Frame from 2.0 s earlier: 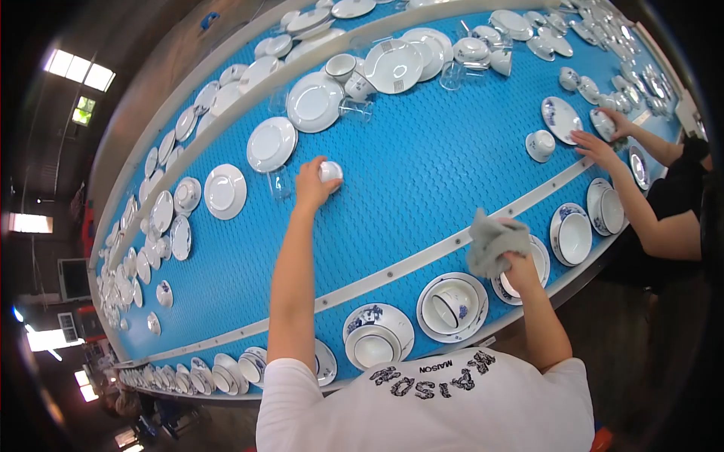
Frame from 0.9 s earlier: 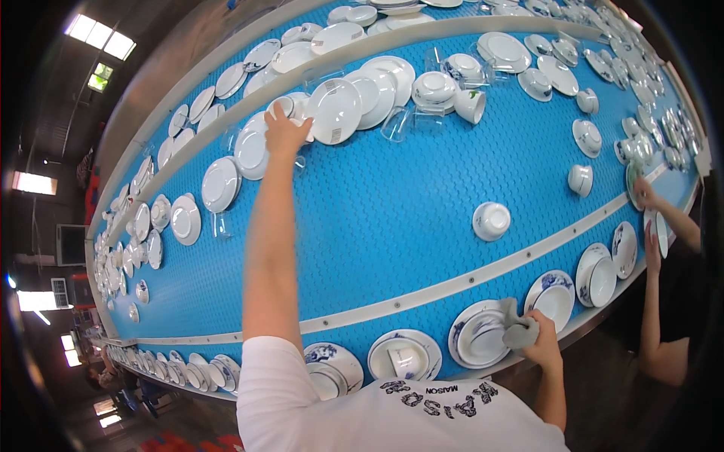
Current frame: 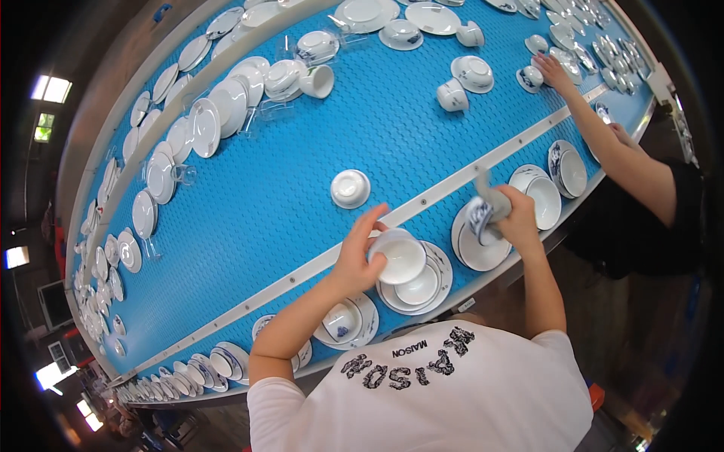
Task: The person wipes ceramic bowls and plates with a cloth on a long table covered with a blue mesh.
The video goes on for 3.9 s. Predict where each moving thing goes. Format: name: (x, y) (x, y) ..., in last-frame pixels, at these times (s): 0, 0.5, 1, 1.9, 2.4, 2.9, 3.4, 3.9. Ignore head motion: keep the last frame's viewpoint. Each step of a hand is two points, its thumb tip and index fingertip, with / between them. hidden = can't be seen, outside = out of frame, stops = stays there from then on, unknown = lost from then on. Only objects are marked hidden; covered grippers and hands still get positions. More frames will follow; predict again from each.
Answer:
grey-green cloth: (493, 203) (514, 178) (579, 178) (594, 144) (598, 116) (603, 108) (625, 97) (627, 114)
small blue-and-white cup: (484, 217) (487, 228) (489, 237) stops
small blue-and-white cup: (397, 257) (493, 202) (548, 188) (556, 183) stops
small blue-and-white cup: (350, 188) (350, 188) (348, 191) (592, 120) (617, 116) hidden hidden hidden
small blue-and-white cup: (451, 96) (451, 96) (451, 96) (490, 108) (502, 113) (569, 139) (583, 142) (583, 142)
small blue-and-white cup: (529, 78) (529, 78) (529, 78) (529, 78) (529, 78) (529, 78) (565, 102) (595, 109)
left hand: (380, 251)/(388, 212) (534, 209)/(506, 163) (355, 210)/(343, 174) (436, 68)/(411, 45) (530, 111)/(530, 79) (591, 106)/(581, 102) (566, 76)/(574, 95) (625, 97)/(616, 79)
right hand: (486, 212)/(489, 191) (495, 205)/(496, 177) (580, 184)/(582, 166) (590, 136)/(583, 125) (599, 127)/(591, 98) (606, 119)/(608, 105) (623, 103)/(622, 81) (614, 95)/(606, 87)

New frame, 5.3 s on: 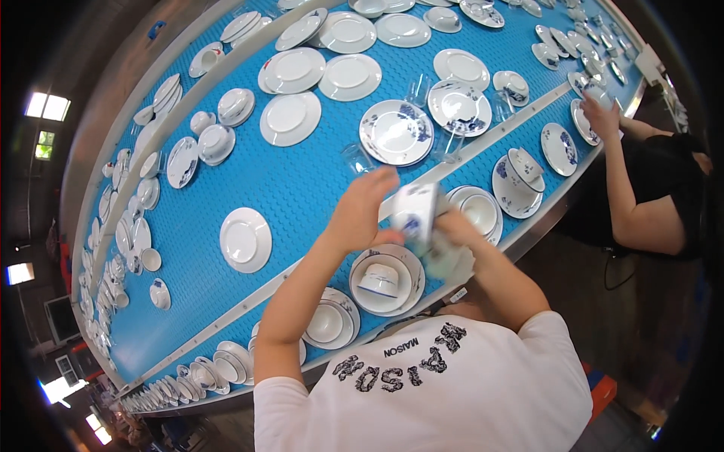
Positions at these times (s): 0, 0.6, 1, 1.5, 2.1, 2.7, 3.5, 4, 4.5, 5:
grey-green cloth: (448, 254) (578, 158) (582, 138) (588, 144) (588, 106) (591, 106) (591, 100) (591, 98) (596, 93) (584, 77)
small blue-and-white cup: (415, 212) (500, 187) stops
small blue-and-white cup: hidden (577, 142) (573, 129) (575, 140) (576, 109) (576, 109) (591, 97) (598, 89) (607, 82) (615, 77)
blue floral plate: (396, 132) (407, 146) (481, 111) (543, 96) (545, 94) (544, 84) (460, 139) stops
left hand: (404, 245)/(401, 190) (375, 175)/(379, 168) (453, 132)/(465, 124) (541, 116)/(546, 111) (544, 116)/(548, 112) (556, 108)/(555, 104) (584, 92)/(571, 85) (588, 88)/(575, 82) (594, 85)/(581, 81) (598, 85)/(587, 77)
right hand: (421, 220)/(411, 205) (580, 148)/(583, 143) (581, 132)/(585, 121) (588, 141)/(582, 127) (587, 104)/(590, 96) (591, 104)/(590, 99) (590, 98)/(586, 92) (592, 100)/(586, 91) (596, 91)/(592, 83) (588, 81)/(583, 69)

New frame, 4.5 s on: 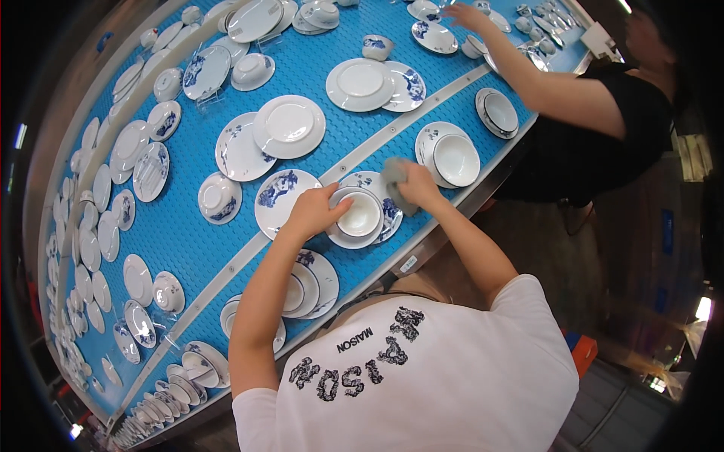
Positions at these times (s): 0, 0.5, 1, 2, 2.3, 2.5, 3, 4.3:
grey-green cloth: (397, 183) (374, 156) (389, 109) (433, 167) (393, 142) (394, 135) (363, 136) (496, 79)
small blue-and-white cup: (358, 214) (382, 197) (442, 176) stops
blue floral plate: (287, 203) (287, 203) (320, 179) (488, 152) stops
blue-and-white bowl: (219, 197) (219, 197) (219, 197) (219, 197) (230, 203) (237, 208) (258, 203) (482, 138)
left hand: (351, 203)/(337, 187) (378, 188)/(364, 167) (384, 198)/(351, 182) (228, 198)/(195, 203) (255, 199)/(220, 185) (241, 196)/(212, 202) (279, 206)/(237, 187) (289, 79)/(250, 64)
right hand: (398, 179)/(395, 162) (384, 161)/(373, 140) (394, 112)/(385, 93) (452, 148)/(436, 142) (407, 122)/(389, 122) (402, 111)/(385, 114) (364, 119)/(346, 120) (512, 92)/(503, 81)

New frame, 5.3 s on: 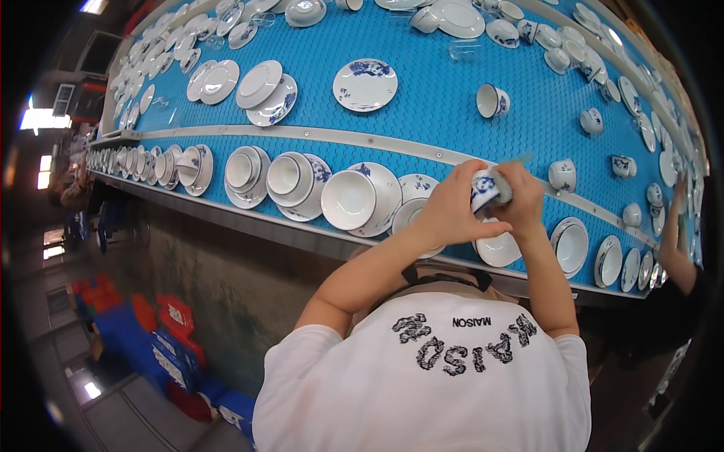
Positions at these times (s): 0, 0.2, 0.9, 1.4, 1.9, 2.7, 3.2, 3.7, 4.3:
grey-green cloth: (503, 186) (514, 191) (573, 215) (589, 207) (590, 226) (588, 257) (546, 201) (554, 212) (555, 226)
small blue-and-white cup: (486, 190) (499, 187) (460, 238) stops
small blue-and-white cup: (492, 101) (492, 101) (492, 101) (518, 126) (608, 234) (590, 269) hidden hidden hidden
small blue-and-white cup: (562, 174) (562, 174) (562, 174) (562, 174) (562, 174) (562, 174) (539, 170) (547, 180) (547, 199)
left hand: (497, 224)/(483, 166) (535, 225)/(506, 176) (432, 156)/(405, 125) (523, 123)/(503, 117) (614, 235)/(599, 214) (525, 254)/(522, 247) (186, 159)/(167, 161) (187, 138)/(177, 129) (312, 111)/(302, 75)
right hand: (491, 188)/(498, 172) (509, 185)/(513, 173) (588, 210)/(567, 180) (587, 203)/(581, 187) (604, 215)/(603, 207) (595, 246)/(589, 235) (549, 191)/(542, 177) (561, 200)/(555, 192) (564, 220)/(562, 205)

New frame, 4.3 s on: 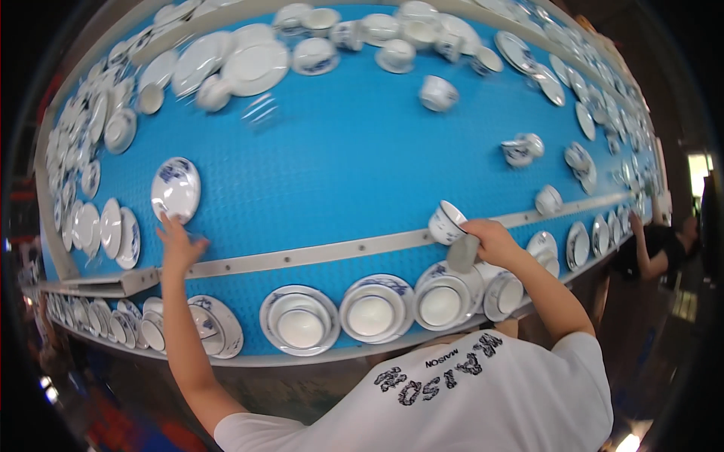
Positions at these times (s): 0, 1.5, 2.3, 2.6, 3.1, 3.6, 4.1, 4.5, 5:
grey-green cloth: (463, 252) (623, 222) (601, 195) (621, 178) (625, 177) (625, 172) (649, 172) (647, 188) (645, 195)
small blue-and-white cup: (448, 223) (587, 258) (587, 258) (587, 258) (587, 258) hidden hidden hidden hidden
small blue-and-white cup: (516, 153) (516, 153) (568, 160) (636, 156) stops
small blue-and-white cup: (529, 145) (529, 145) (524, 176) (577, 170) (577, 170) (577, 170) (608, 166) (632, 192) (633, 238)
small blue-and-white cup: (549, 200) (549, 200) (549, 200) (549, 200) (553, 216) (629, 171) (657, 204) (657, 204) (629, 217)
small blue-and-white cup: hidden (602, 184) (600, 187) (623, 170) (626, 185) (620, 180) (641, 163) stops
left hand: (197, 239)/(174, 210) (535, 193)/(534, 161) (580, 187)/(583, 168) (618, 183)/(619, 161) (531, 218)/(526, 199) (608, 159)/(603, 150) (634, 169)/(628, 165) (652, 198)/(649, 188) (630, 216)/(625, 208)
right hand: (471, 242)/(463, 228) (620, 221)/(620, 203) (600, 207)/(601, 203) (620, 182)/(620, 179) (627, 185)/(628, 180) (625, 180)/(624, 178) (647, 179)/(650, 174) (645, 193)/(646, 186) (645, 195)/(645, 180)

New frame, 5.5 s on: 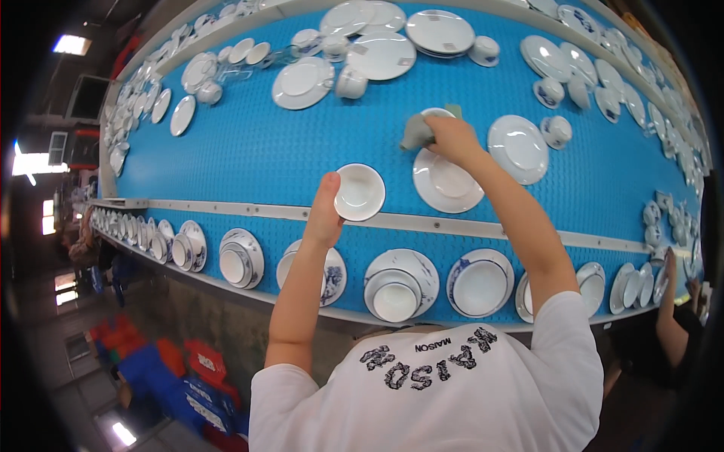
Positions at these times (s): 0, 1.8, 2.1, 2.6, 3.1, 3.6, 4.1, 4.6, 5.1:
grey-green cloth: (423, 129) (615, 223) (659, 235) (669, 252) (662, 281) (681, 259) (675, 235) (694, 248) (689, 265)
small blue-and-white cup: (358, 192) (523, 300) (523, 300) hidden hidden hidden hidden hidden hidden
small blue-and-white cup: (437, 122) (551, 299) (551, 299) (551, 299) hidden hidden hidden hidden hidden
small blue-and-white cup: hidden (582, 117) (648, 236) (650, 265) (660, 284) (661, 294) hidden hidden hidden
small blue-and-white cup: hidden (636, 234) (636, 234) (636, 234) (636, 234) (636, 234) (653, 237) (665, 240) (677, 270)
small blue-and-white cup: hidden (611, 222) (625, 229) (646, 242) (665, 255) (665, 255) (673, 251) (676, 258) (676, 258)
left hand: (332, 174)/(356, 174) (570, 138)/(571, 122) (635, 240)/(649, 224) (650, 243)/(646, 256) (662, 277)/(654, 271) (647, 248)/(663, 210) (662, 245)/(672, 220) (676, 251)/(678, 237) (691, 277)/(698, 264)
right hand: (433, 144)/(432, 130) (610, 242)/(614, 221) (649, 247)/(669, 226) (664, 257)/(677, 251) (659, 278)/(660, 274) (679, 255)/(683, 250) (673, 239)/(674, 230) (693, 251)/(695, 245) (689, 263)/(687, 255)

